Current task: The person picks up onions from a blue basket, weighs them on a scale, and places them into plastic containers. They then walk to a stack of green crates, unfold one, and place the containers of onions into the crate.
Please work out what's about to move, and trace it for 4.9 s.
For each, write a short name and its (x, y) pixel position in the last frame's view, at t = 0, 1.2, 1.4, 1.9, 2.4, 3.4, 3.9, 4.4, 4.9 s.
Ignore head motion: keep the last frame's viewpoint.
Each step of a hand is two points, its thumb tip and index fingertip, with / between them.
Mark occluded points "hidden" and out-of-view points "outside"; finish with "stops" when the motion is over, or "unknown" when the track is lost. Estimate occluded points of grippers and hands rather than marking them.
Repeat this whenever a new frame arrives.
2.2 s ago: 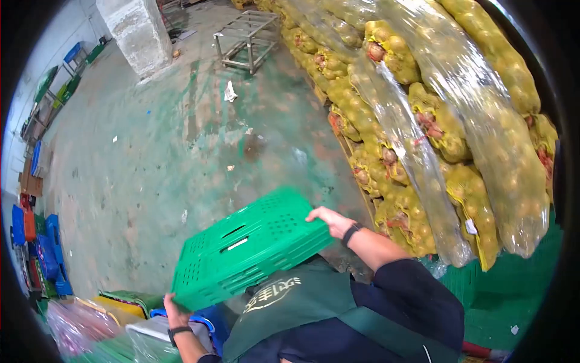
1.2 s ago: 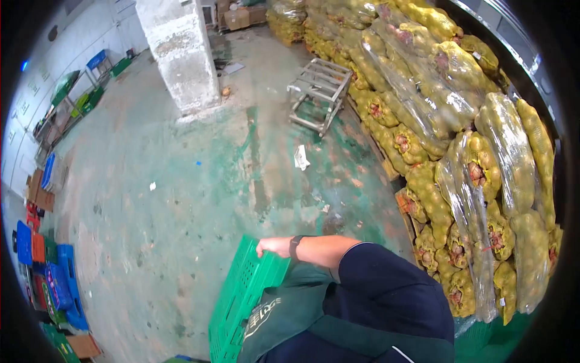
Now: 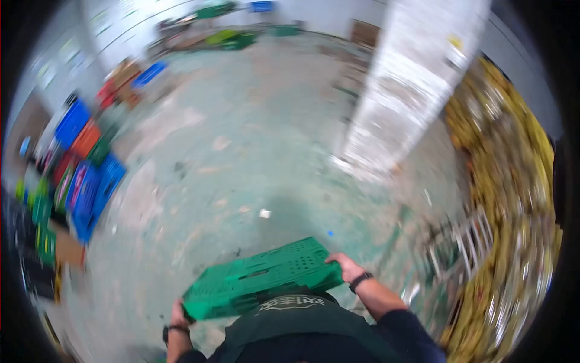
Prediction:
green folding crate: (258, 277) (161, 134) (150, 120) (136, 103) (122, 95) (105, 74) (97, 75) stops
left hand: (181, 301)/(190, 300) (129, 175)/(134, 177) (118, 153)/(123, 154) (111, 127)/(114, 129) (105, 118)/(107, 118) (94, 91)/(96, 92) (88, 91)/(89, 91) stops
right hand: (327, 257)/(324, 260) (186, 105)/(187, 109) (178, 95)/(178, 99) (157, 84)/(157, 88) (137, 78)/(137, 80) (116, 59)/(116, 61) (107, 60)/(107, 61) (106, 64)/(106, 65) (104, 66)/(105, 67)

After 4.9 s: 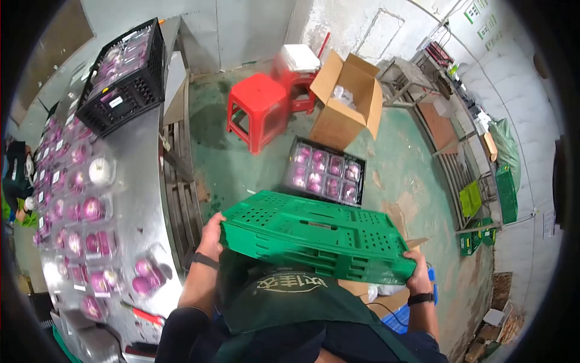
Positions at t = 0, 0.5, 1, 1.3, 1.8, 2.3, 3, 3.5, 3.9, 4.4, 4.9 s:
green folding crate: (314, 234) (281, 164) (256, 94) (253, 82) (255, 96) (253, 92) (256, 74) (255, 86) (254, 92) (258, 76) (252, 73)
left hand: (223, 215)/(228, 217) (202, 128)/(206, 133) (194, 67)/(197, 72) (200, 60)/(203, 64) (205, 84)/(207, 84) (206, 86)/(202, 87) (253, 66)/(251, 64) (244, 67)/(243, 70) (241, 76)/(242, 76) (215, 55)/(216, 54) (223, 49)/(221, 46)
right hand: (408, 252)/(401, 251) (367, 166)/(362, 170) (324, 79)/(319, 82) (306, 72)/(302, 76) (290, 98)/(292, 102) (256, 74)/(259, 70) (278, 42)/(280, 41) (267, 86)/(264, 84) (264, 84)/(265, 84) (301, 69)/(304, 69) (297, 67)/(296, 64)

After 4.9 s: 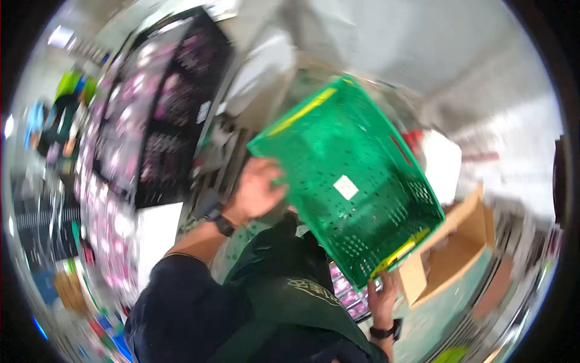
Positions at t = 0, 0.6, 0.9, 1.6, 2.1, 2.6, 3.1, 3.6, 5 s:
clear clamshell pack of red onions: hidden (125, 311) (132, 310) (133, 303) (119, 270) (323, 172) (332, 116) (333, 120) (295, 143)
left hand: (281, 187)/(280, 176) (147, 260)/(142, 257) (127, 301)/(124, 304) (134, 307)/(135, 304) (120, 283)/(112, 265) (113, 204)/(105, 198) (129, 181)/(129, 179) (125, 183)/(124, 178) (130, 297)/(126, 299)
right hand: (371, 283)/(378, 275) (285, 294)/(288, 290) (220, 275)/(222, 269) (143, 287)/(144, 276) (131, 282)/(132, 257) (327, 181)/(330, 178) (335, 121)/(339, 125) (331, 131)/(349, 138) (119, 262)/(108, 248)

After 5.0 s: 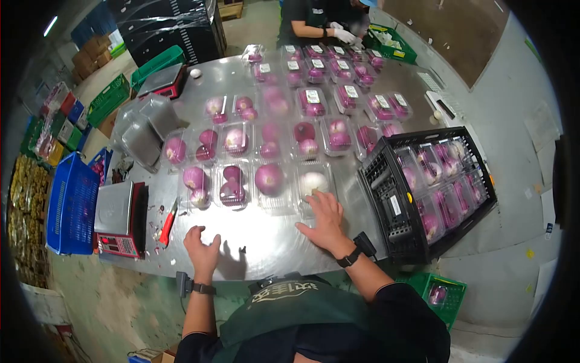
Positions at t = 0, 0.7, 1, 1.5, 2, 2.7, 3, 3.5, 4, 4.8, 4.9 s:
clear plastic clamshell container: hidden hidden hidden hidden hidden hidden hidden (136, 142) (112, 152) (93, 209) (93, 209)
clamshell pack with a white onion: (314, 186) (316, 183) (325, 170) (340, 157) (339, 158) (339, 158) (339, 158) hidden hidden hidden hidden
clamshell pack with two pink onions: (196, 185) (200, 178) (212, 169) (228, 162) (227, 167) stops
clamshell pack with two dark red onions: (232, 184) (234, 182) (248, 173) (264, 162) (262, 163) (262, 163) hidden hidden hidden hidden hidden
clamshell pack with one large red onion: (269, 181) (270, 177) (283, 167) (298, 154) (298, 155) (298, 155) hidden hidden hidden hidden hidden
left hand: (217, 237)/(203, 228) (216, 206)/(200, 174) (230, 195)/(212, 165) (246, 187)/(228, 156) (180, 211)/(171, 198) (64, 238)/(59, 235) (62, 241)/(56, 238) (41, 229)/(40, 230) (74, 214)/(73, 210) (80, 202)/(81, 204) (82, 204)/(83, 204)
right hand: (300, 225)/(309, 199) (269, 200)/(284, 175) (284, 188)/(296, 163) (303, 174)/(315, 149) (263, 191)/(269, 179) (122, 194)/(125, 185) (108, 162)/(109, 155) (117, 144)/(124, 141) (97, 167)/(98, 168) (79, 228)/(79, 219) (79, 227)/(79, 219)

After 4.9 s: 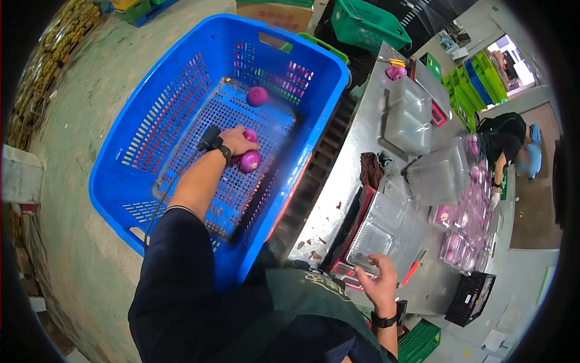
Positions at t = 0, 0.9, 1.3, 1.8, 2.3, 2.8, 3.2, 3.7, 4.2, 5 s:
clear plastic clamshell container: (376, 236) (376, 233) (376, 242) (385, 237) (385, 237) (385, 237) (397, 246) (396, 257) stops
three red onions: (246, 151) (251, 169) (269, 119) (410, 265) (406, 270) (401, 257) (401, 262) (394, 261) (391, 255) (393, 260)
left hand: (261, 149)/(239, 136) (268, 158)/(272, 166) (243, 77)/(290, 101) (411, 241)/(425, 237) (413, 263)/(415, 252) (393, 263)/(410, 237) (392, 262)/(409, 250) (381, 262)/(381, 245) (381, 263)/(387, 246) (376, 261)/(383, 238)
right hand: (358, 270)/(371, 260) (368, 261)/(374, 259) (390, 263)/(398, 262) (395, 284)/(413, 256) (407, 279)/(428, 262) (398, 273)/(413, 259) (403, 272)/(413, 262) (415, 253)/(418, 247) (394, 257)/(409, 242) (419, 250)/(425, 244)

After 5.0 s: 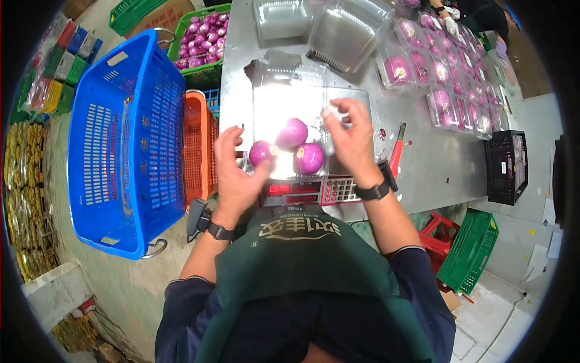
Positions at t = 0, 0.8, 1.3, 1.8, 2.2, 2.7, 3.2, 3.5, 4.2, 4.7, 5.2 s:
clear plastic clamshell container: (287, 145) (326, 165) (398, 205) (436, 258) (490, 253) (488, 263) (482, 249) (484, 248) (501, 256) hidden hidden
three red onions: (288, 149) (317, 161) (389, 202) (434, 255) (490, 252) (488, 263) (482, 249) (484, 248) (501, 256) hidden hidden
left hand: (262, 161)/(241, 130) (247, 181)/(251, 182) (329, 226)/(322, 219) (394, 265)/(393, 260) (440, 249)/(439, 247) (450, 246)/(446, 246) (451, 242)/(445, 242) (452, 242)/(448, 241) (422, 239)/(419, 241) (293, 300)/(289, 300) (117, 341)/(117, 341)
right hand: (326, 117)/(333, 105) (350, 190)/(346, 141) (389, 207)/(392, 182) (426, 243)/(419, 229) (484, 247)/(484, 239) (487, 265)/(486, 269) (481, 252)/(478, 259) (477, 246)/(479, 251) (480, 234)/(482, 231) (468, 175)/(468, 169) (368, 24)/(369, 16)

